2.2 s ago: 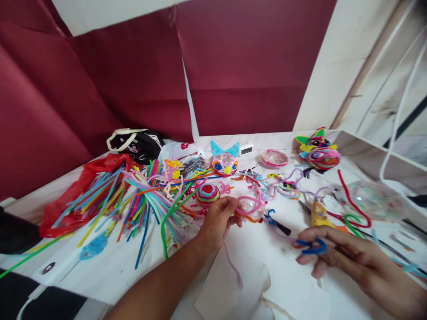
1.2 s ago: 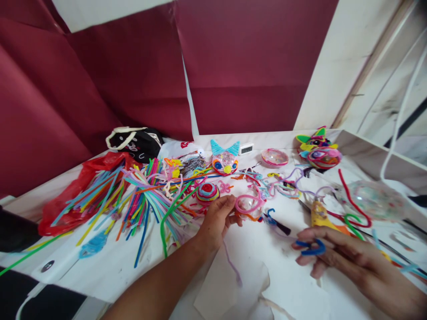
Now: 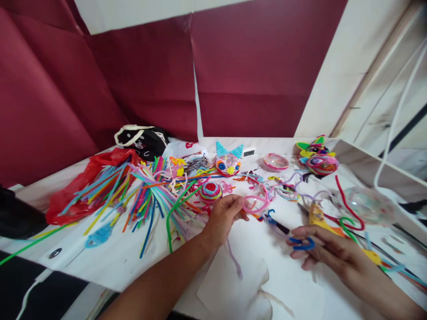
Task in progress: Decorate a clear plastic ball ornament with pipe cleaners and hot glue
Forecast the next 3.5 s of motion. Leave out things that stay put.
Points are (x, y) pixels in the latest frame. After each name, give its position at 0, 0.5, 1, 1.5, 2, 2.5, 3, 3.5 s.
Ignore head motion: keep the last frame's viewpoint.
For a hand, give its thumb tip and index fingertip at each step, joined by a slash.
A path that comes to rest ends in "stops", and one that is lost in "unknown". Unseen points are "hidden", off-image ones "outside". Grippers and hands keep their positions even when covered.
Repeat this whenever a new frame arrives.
clear plastic half ball with pink and orange pipe cleaners: (254, 206) (252, 206) (248, 207) (247, 215) (250, 230) (254, 231) (255, 235) (256, 235)
short bent blue pipe cleaner: (304, 244) (300, 243) (296, 258) (297, 261) (298, 262) (298, 263) (297, 264) (299, 260)
left hand: (247, 199)/(247, 206) (244, 196)/(241, 200) (242, 194)/(237, 197) (241, 200)/(235, 200) (241, 213)/(237, 212) (244, 214)/(240, 218) (243, 217)/(241, 226) (244, 216)/(245, 221)
right hand: (307, 239)/(292, 237) (304, 239)/(291, 237) (294, 254)/(285, 250) (300, 267)/(288, 261) (303, 270)/(287, 261) (304, 266)/(289, 263) (305, 269)/(288, 263) (302, 264)/(290, 262)

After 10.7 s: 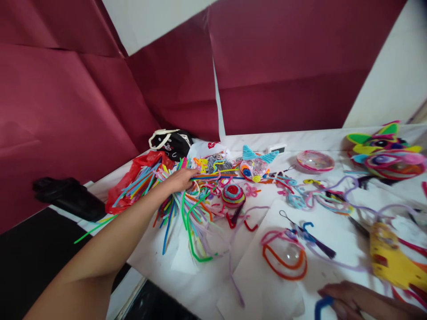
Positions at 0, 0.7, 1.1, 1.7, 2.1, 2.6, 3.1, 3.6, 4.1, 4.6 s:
short bent blue pipe cleaner: hidden hidden (331, 294) (346, 285) (331, 285) (334, 312) stops
small purple pipe cleaner coil: hidden hidden hidden hidden hidden (273, 226) (297, 245) (325, 248) (316, 267) (320, 269)
left hand: (191, 182)/(199, 174) (182, 207)/(198, 205) (205, 194)/(210, 194) (211, 195)/(214, 195) (207, 181)/(209, 174) (265, 231)/(273, 232) (290, 265)/(305, 271) (262, 227)/(265, 221) (256, 233)/(264, 232) (262, 233)/(269, 233)

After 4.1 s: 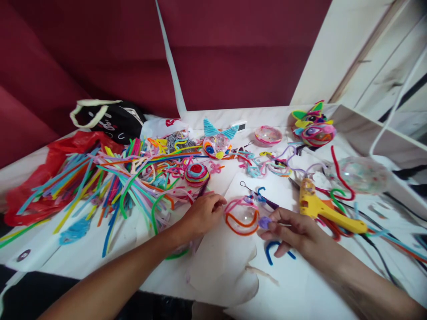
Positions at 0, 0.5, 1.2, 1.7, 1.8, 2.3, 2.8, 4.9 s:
clear plastic half ball with pink and orange pipe cleaners: (242, 216) (242, 216) (251, 210) (253, 209) (253, 206) (250, 194) (237, 196) (232, 192)
small purple pipe cleaner coil: (264, 223) (269, 224) (268, 225) (267, 228) (267, 227) (267, 218) (249, 228) (242, 223)
yellow hot glue gun: (325, 210) (325, 210) (325, 210) (325, 210) (325, 210) (325, 210) (325, 210) (337, 200)
left hand: (219, 208)/(226, 205) (224, 207)/(230, 205) (239, 197)/(236, 200) (237, 200)/(236, 199) (237, 198)/(236, 198) (233, 188)/(231, 187) (224, 187)/(225, 192) (220, 185)/(220, 190)
right hand: (268, 226)/(269, 230) (270, 224)/(271, 229) (269, 224)/(269, 230) (268, 228)/(266, 235) (267, 228)/(264, 234) (270, 220)/(271, 230) (253, 228)/(260, 239) (337, 218)/(329, 198)

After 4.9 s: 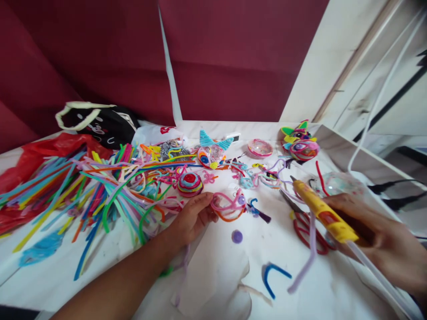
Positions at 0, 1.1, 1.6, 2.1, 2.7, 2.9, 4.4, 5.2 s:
yellow hot glue gun: (326, 214) (310, 235) (282, 250) (278, 249) (277, 249) (276, 249) hidden hidden
left hand: (215, 197)/(215, 202) (219, 199)/(219, 203) (218, 200)/(219, 208) (219, 201)/(221, 208) stops
right hand: (327, 232)/(318, 212) (297, 245)/(280, 224) (278, 256)/(259, 239) (279, 253)/(268, 250) (278, 254)/(272, 256) (276, 257)/(271, 258) unknown

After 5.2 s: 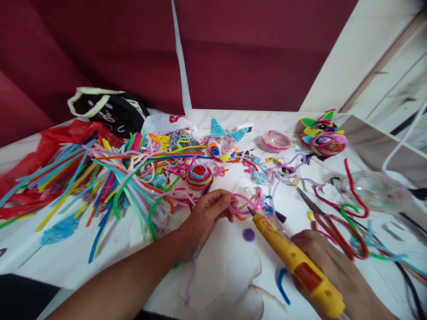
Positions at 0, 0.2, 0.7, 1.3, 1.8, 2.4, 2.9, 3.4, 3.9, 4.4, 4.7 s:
yellow hot glue gun: hidden (297, 265) (296, 265) (296, 268) (295, 266) (295, 269) (290, 269) (290, 268) (302, 248) (335, 223) (329, 235)
left hand: (233, 197)/(235, 204) (233, 198)/(234, 205) (232, 199)/(235, 205) (234, 198)/(235, 204) (234, 198)/(236, 205) (233, 198)/(235, 205) (233, 198)/(236, 206) (233, 198)/(234, 206) (230, 195)/(230, 199) (227, 192)/(227, 195) (227, 192)/(227, 195)

